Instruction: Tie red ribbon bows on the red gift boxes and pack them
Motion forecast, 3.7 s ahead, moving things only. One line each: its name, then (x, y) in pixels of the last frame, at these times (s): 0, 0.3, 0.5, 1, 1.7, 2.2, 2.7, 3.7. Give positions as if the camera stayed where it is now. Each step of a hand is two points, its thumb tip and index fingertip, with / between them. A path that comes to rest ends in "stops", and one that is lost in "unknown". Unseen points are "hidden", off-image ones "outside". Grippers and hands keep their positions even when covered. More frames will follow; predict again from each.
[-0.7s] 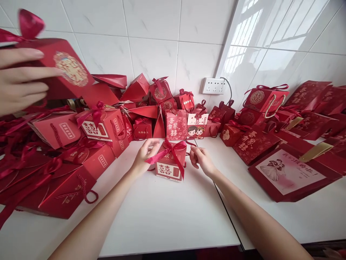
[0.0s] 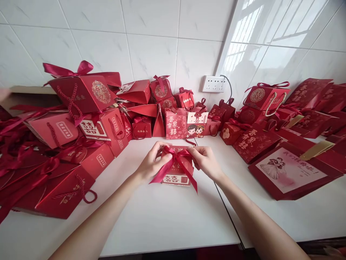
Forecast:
left hand: (175, 158)/(171, 148) (170, 150)/(171, 148) (168, 149)/(168, 150) (167, 149)/(164, 148) (165, 150)/(163, 149) (162, 152)/(162, 150) (163, 148)/(160, 152) (165, 146)/(157, 159)
right hand: (186, 145)/(196, 163) (187, 145)/(193, 158) stops

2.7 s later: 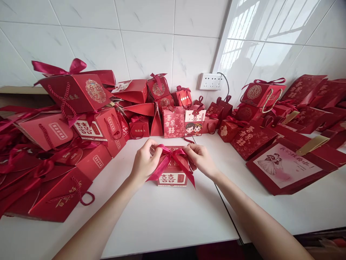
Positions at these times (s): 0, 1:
left hand: (160, 147)/(158, 151) (162, 145)/(155, 158)

